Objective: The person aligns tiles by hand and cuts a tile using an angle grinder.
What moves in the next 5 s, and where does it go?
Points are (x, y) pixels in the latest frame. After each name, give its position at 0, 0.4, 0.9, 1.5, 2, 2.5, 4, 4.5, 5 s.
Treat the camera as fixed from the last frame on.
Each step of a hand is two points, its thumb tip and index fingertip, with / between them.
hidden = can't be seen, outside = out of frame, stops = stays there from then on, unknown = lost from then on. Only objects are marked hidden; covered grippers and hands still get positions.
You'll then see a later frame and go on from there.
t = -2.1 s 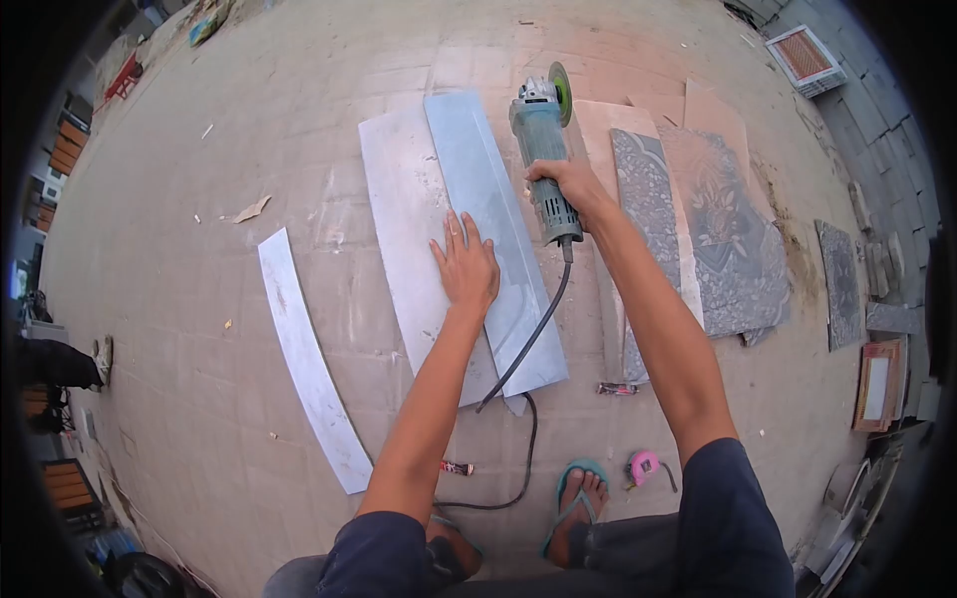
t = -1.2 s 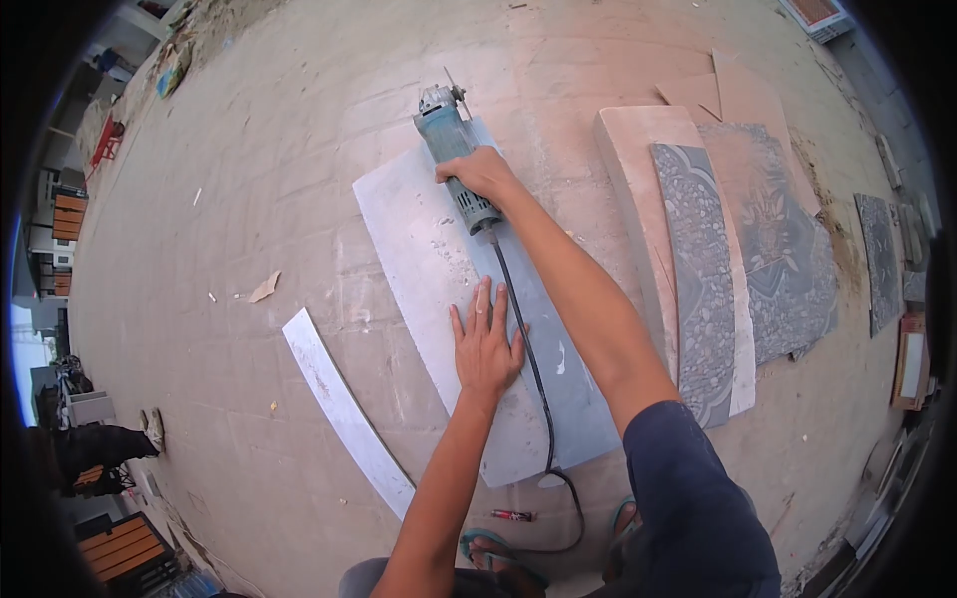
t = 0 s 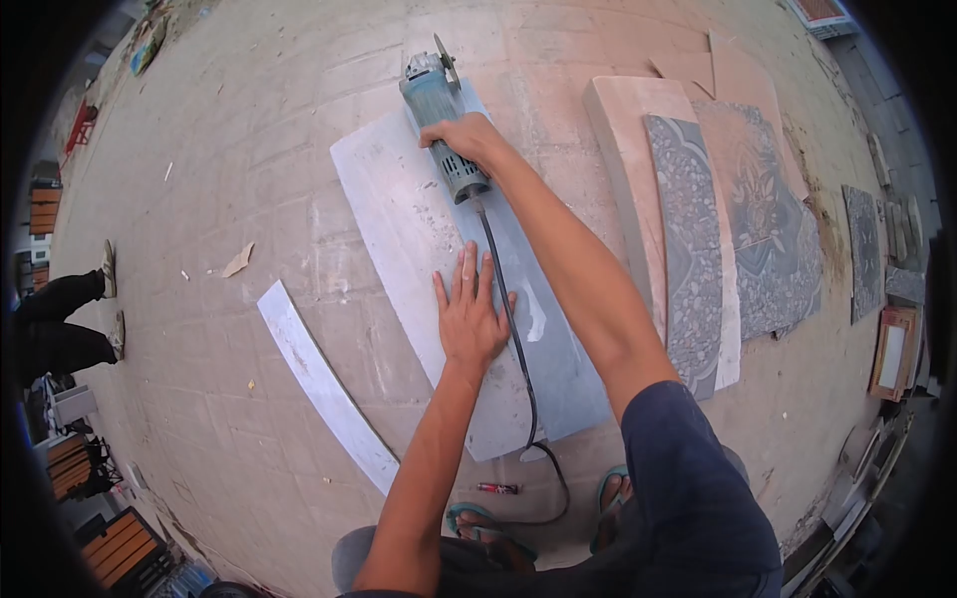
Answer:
teal corded angle grinder: (443, 124) (443, 125) (452, 146) (445, 132) (459, 161) (474, 190) (445, 132) (455, 154) (468, 182)
right hand: (423, 142)/(445, 149) (423, 141)/(444, 148) (433, 161)/(453, 165) (422, 145)/(443, 149) (438, 177)/(456, 181) (455, 209)/(472, 213) (422, 150)/(442, 147) (432, 167)/(452, 165) (445, 197)/(464, 199)

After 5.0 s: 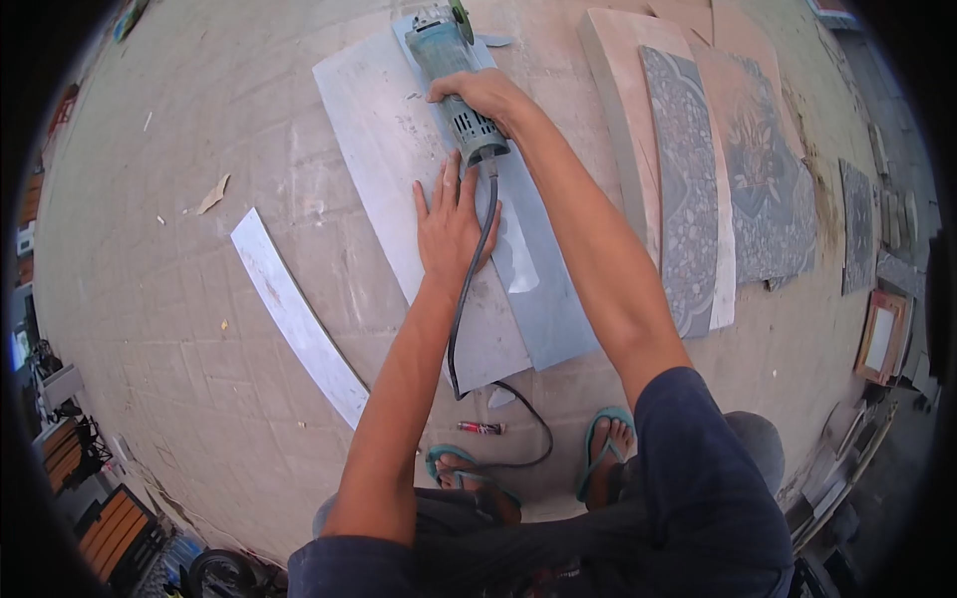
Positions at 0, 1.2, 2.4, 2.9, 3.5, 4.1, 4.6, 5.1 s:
teal corded angle grinder: (455, 84) (451, 76) (475, 123) (483, 146) (492, 170) (502, 191) (503, 190) (475, 123)
left hand: (495, 204)/(468, 167) (496, 204)/(469, 164) (487, 205)/(466, 168) (492, 205)/(464, 165) (488, 208)/(463, 160) (480, 221)/(462, 159) (484, 222)/(460, 158) (492, 232)/(460, 159)
right hand: (430, 95)/(450, 103) (425, 86)/(444, 93) (452, 139)/(469, 141) (461, 162)/(475, 164) (474, 186)/(484, 187) (484, 213)/(496, 213) (484, 214)/(498, 213) (454, 137)/(468, 140)

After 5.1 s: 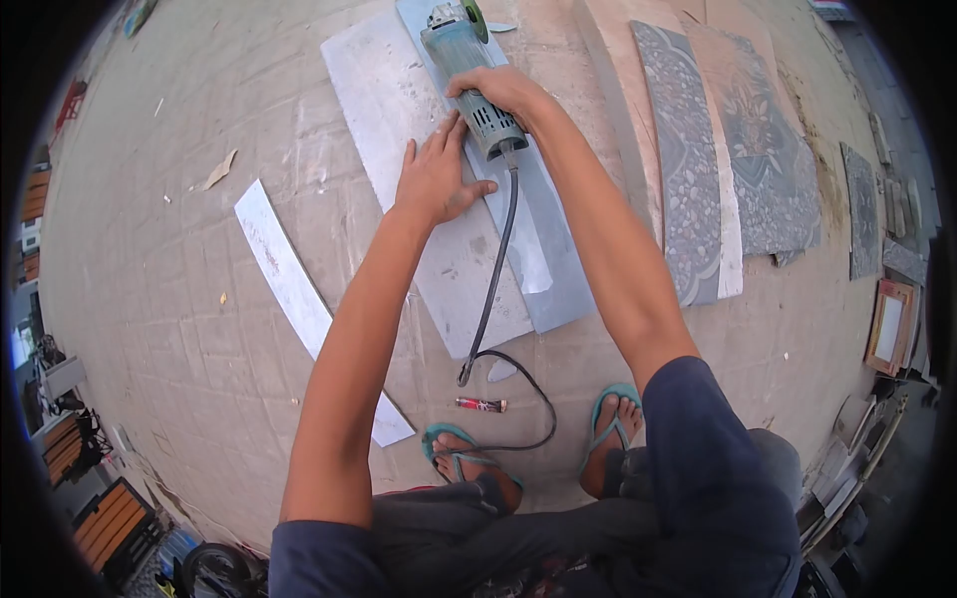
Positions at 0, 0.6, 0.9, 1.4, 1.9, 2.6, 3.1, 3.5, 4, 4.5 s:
teal corded angle grinder: (471, 81) (449, 37) (449, 39) (459, 59) (471, 82) (487, 114) (495, 133) (502, 147) (509, 163) (516, 182)
right hand: (451, 91)/(465, 99) (422, 48)/(442, 56) (422, 51)/(444, 59) (435, 68)/(457, 75) (449, 92)/(465, 102) (467, 127)/(479, 136) (475, 149)/(491, 157) (482, 167)/(499, 173) (489, 183)/(504, 188) (496, 204)/(513, 202)

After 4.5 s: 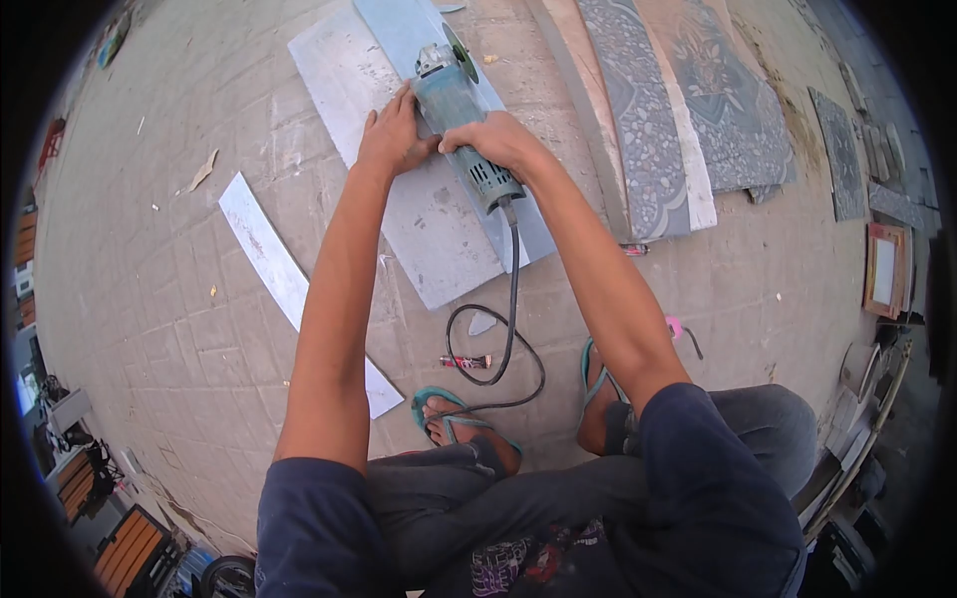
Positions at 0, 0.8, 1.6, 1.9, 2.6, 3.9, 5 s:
teal corded angle grinder: (465, 127) (468, 128) (422, 55) (411, 35) (401, 25) (409, 37) (426, 60)
right hand: (447, 146)/(467, 149) (453, 150)/(469, 151) (403, 64)/(418, 72) (390, 46)/(409, 52) (378, 33)/(398, 40) (386, 45)/(409, 51) (409, 71)/(420, 80)

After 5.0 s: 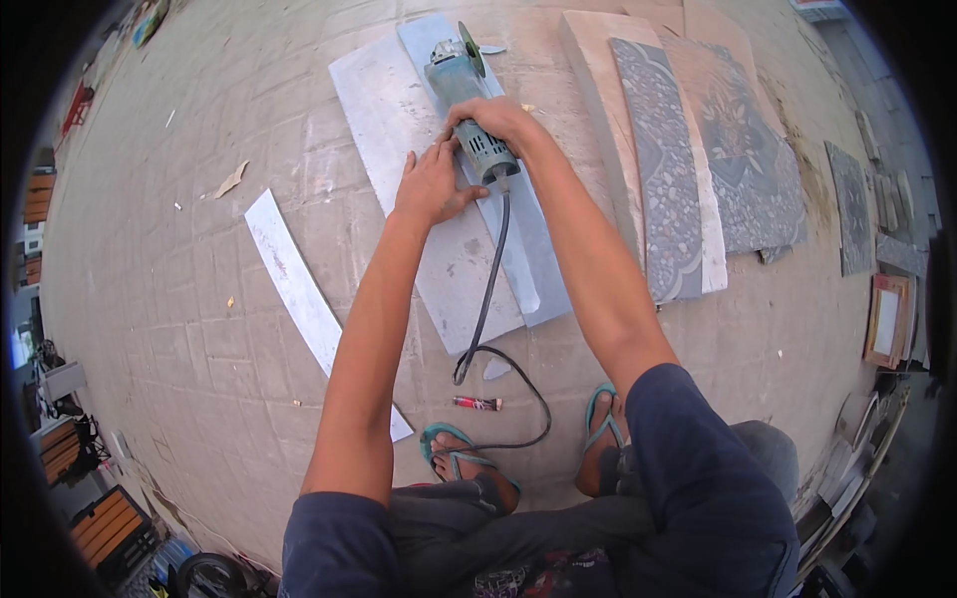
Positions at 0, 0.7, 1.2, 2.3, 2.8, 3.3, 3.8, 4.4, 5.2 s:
teal corded angle grinder: (470, 109) (483, 137) (492, 154) (511, 192) (515, 204) (523, 220) (503, 176) (469, 102) (463, 96)
right hand: (452, 120)/(461, 128) (465, 150)/(478, 157) (474, 167)/(485, 175) (494, 212)/(507, 213) (499, 228)/(509, 226) (505, 243)/(517, 238) (487, 195)/(498, 197) (450, 110)/(461, 121) (442, 102)/(455, 112)

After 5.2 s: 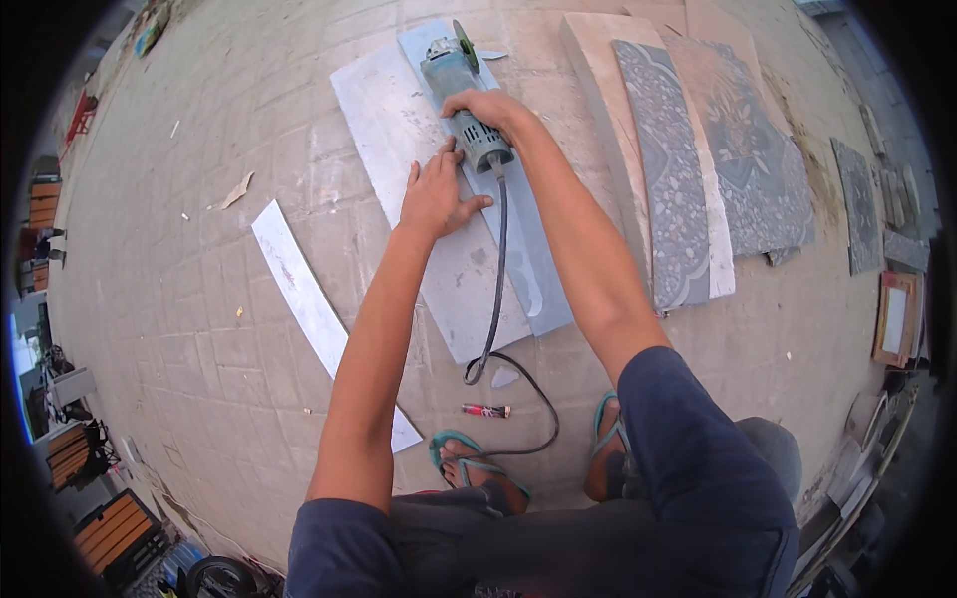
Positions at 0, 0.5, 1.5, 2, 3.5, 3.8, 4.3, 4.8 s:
teal corded angle grinder: (465, 105) (471, 113) (479, 131) (478, 132) (504, 182) (510, 195) (520, 213) (527, 232)
right hand: (444, 112)/(457, 121) (451, 122)/(462, 131) (461, 144)/(469, 152) (460, 142)/(467, 151) (487, 200)/(501, 205) (495, 215)/(508, 217) (506, 237)/(516, 235) (513, 259)/(526, 253)

